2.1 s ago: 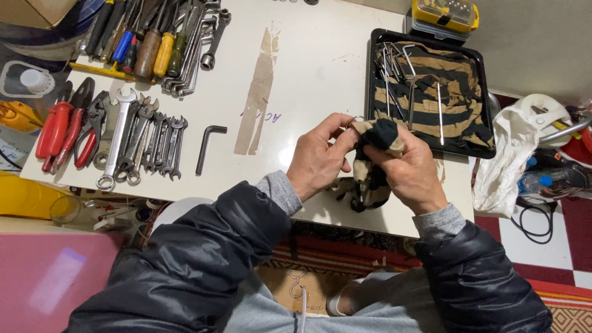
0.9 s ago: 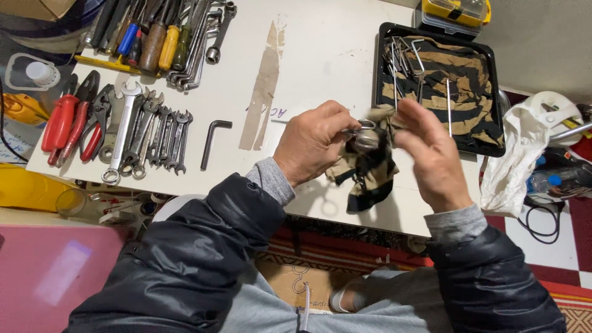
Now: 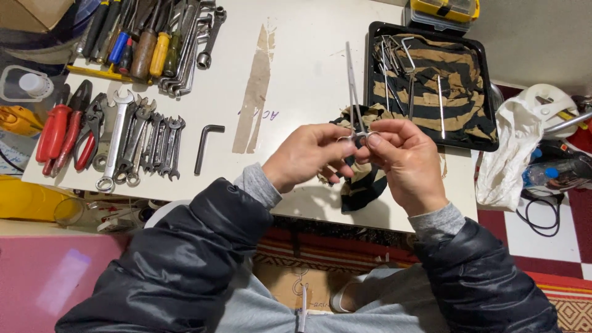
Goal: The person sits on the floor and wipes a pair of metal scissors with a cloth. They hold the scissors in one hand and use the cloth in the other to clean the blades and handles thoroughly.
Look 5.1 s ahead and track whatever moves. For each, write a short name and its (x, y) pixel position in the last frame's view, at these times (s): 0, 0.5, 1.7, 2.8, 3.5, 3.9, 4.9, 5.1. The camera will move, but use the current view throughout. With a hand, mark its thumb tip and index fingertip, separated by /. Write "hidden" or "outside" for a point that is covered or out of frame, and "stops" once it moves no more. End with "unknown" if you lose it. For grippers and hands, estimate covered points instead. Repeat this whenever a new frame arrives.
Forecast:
metal scissors with ring handles: (354, 104) (355, 107) (341, 84) (351, 116) (373, 125) (361, 137) (371, 138) (371, 137)
black and tan striped wiping cloth: (361, 165) (361, 165) (361, 150) (411, 123) (381, 144) (355, 152) stops
left hand: (356, 147)/(355, 137) (346, 147)/(353, 141) (320, 131)/(327, 123) (324, 141)/(333, 138) (338, 143)/(338, 147) (333, 135)/(337, 138) (342, 146)/(344, 151) (343, 146)/(344, 152)
right hand: (371, 138)/(374, 124) (365, 141)/(360, 143) (376, 148)/(376, 140) (432, 105)/(418, 97) (395, 111)/(396, 102) (344, 152)/(350, 145) (360, 135)/(374, 118) (359, 133)/(372, 114)

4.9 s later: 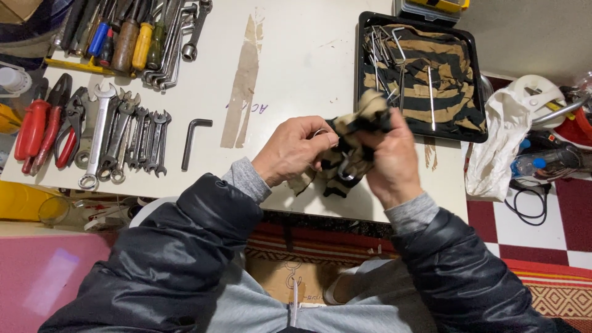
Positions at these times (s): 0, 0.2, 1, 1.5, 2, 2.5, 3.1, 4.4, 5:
metal scissors with ring handles: (363, 130) (363, 129) (369, 127) (376, 110) (375, 116) (366, 119) (370, 123) (367, 124) (356, 119)
black and tan striped wiping cloth: (352, 143) (350, 145) (365, 137) (372, 121) (386, 123) (360, 145) (366, 137) (377, 140) (362, 144)
left hand: (334, 138)/(336, 143) (335, 138)/(336, 144) (336, 138)/(336, 146) (358, 147)/(360, 162) (336, 133)/(336, 136) (337, 142)/(336, 141) (341, 143)/(339, 142) (333, 145)/(332, 145) (322, 130)/(322, 131)
right hand: (352, 127)/(365, 108) (350, 124)/(363, 104) (367, 123)/(381, 106) (374, 123)/(394, 102) (394, 117)/(400, 95) (349, 136)/(368, 122) (353, 117)/(370, 100) (370, 132)/(377, 109) (352, 137)/(358, 122)

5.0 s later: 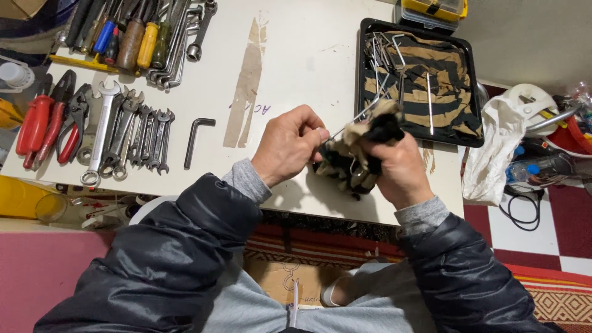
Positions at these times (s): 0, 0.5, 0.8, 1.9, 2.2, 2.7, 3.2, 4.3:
metal scissors with ring handles: (357, 122) (372, 136) (370, 139) (378, 134) (370, 122) (370, 129) (374, 131) (377, 114)
black and tan striped wiping cloth: (363, 146) (372, 143) (382, 134) (391, 132) (377, 131) (369, 142) (373, 138) (379, 135)
left hand: (324, 132)/(324, 133) (341, 149)/(339, 151) (342, 150)/(341, 154) (348, 152)/(350, 157) (341, 136)/(343, 141) (341, 140)/(345, 146) (345, 145)/(349, 148) (350, 133)/(353, 140)
right hand: (354, 140)/(360, 125) (377, 123)/(370, 118) (384, 122)/(382, 103) (401, 115)/(395, 104) (383, 131)/(377, 113) (370, 127)/(374, 119) (366, 116)/(371, 108) (403, 107)/(395, 98)

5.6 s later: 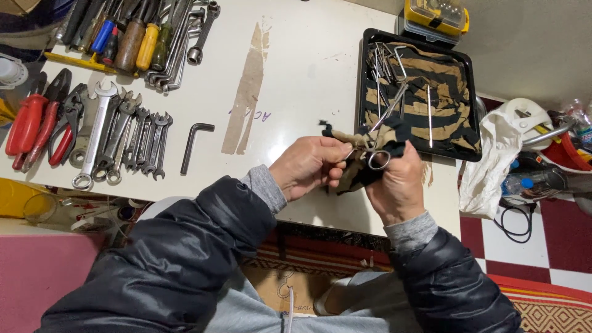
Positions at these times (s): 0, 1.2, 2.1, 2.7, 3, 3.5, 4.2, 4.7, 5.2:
metal scissors with ring handles: (378, 126) (387, 107) (382, 121) (388, 124) (386, 128) (387, 107) (390, 121) (377, 129) (386, 130)
black and tan striped wiping cloth: (374, 151) (393, 140) (382, 141) (380, 145) (383, 139) (374, 143) (385, 141) (378, 149) (394, 143)
left hand: (351, 147)/(352, 154) (348, 140)/(350, 143) (363, 155)/(359, 156) (353, 153)/(357, 152) (355, 153)/(358, 155) (352, 148)/(355, 154) (354, 148)/(354, 157) (336, 104)/(341, 117) (353, 121)/(360, 149)
right hand: (370, 154)/(383, 145) (430, 112)/(417, 106) (370, 132)/(387, 121) (362, 137)/(378, 127) (394, 119)/(406, 108) (371, 126)/(381, 118) (395, 120)/(405, 113) (379, 134)/(396, 120) (390, 133)/(412, 115)

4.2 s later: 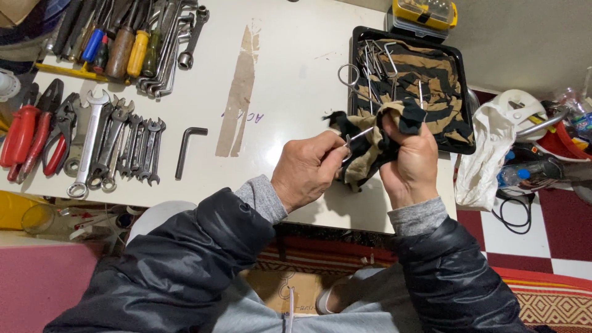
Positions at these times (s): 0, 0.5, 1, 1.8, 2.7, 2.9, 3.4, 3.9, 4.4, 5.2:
metal scissors with ring handles: (379, 118) (368, 127) (376, 127) (376, 117) (372, 132) (368, 138) (366, 132) (369, 145) (372, 145) (366, 143)
black and tan striped wiping cloth: (376, 139) (369, 147) (385, 140) (376, 148) (381, 142) (381, 141) (399, 137) (400, 137) (387, 140) (401, 138)
left hand: (344, 147)/(345, 156) (325, 103)/(332, 117) (342, 120)/(351, 148) (354, 150)/(354, 140) (356, 164)/(333, 137) (353, 137)/(358, 145) (335, 120)/(356, 128) (346, 136)/(363, 142) (351, 143)/(363, 145) (343, 137)/(360, 147)
right hand: (385, 118)/(394, 110) (369, 132)/(386, 117) (380, 131)/(402, 112) (373, 137)/(378, 120) (386, 123)/(398, 113) (378, 127)/(394, 111) (442, 112)/(430, 105) (425, 131)/(439, 113) (403, 131)/(414, 116) (433, 113)/(434, 105)

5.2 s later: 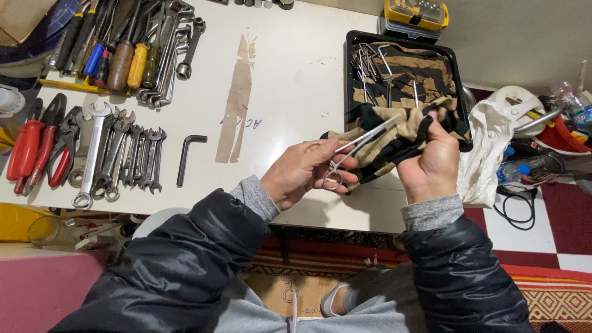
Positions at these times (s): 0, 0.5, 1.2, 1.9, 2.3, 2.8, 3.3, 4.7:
metal scissors with ring handles: (359, 142) (356, 146) (359, 142) (353, 141) (355, 145) (358, 139) (348, 146) (344, 142)
black and tan striped wiping cloth: (393, 137) (367, 140) (369, 141) (383, 138) (367, 144) (365, 147) (358, 152) (350, 155)
left hand: (336, 138)/(353, 147) (340, 138)/(352, 157) (337, 142)/(347, 155) (327, 142)/(331, 150) (334, 145)/(335, 152) (341, 150)/(343, 147) (335, 169)/(346, 154) (319, 143)/(323, 154)
right hand: (423, 111)/(424, 102) (372, 127)/(372, 116) (377, 129)/(384, 118) (407, 115)/(420, 110) (370, 140)/(376, 122) (379, 129)/(382, 117) (370, 124)/(371, 120) (352, 134)/(351, 127)

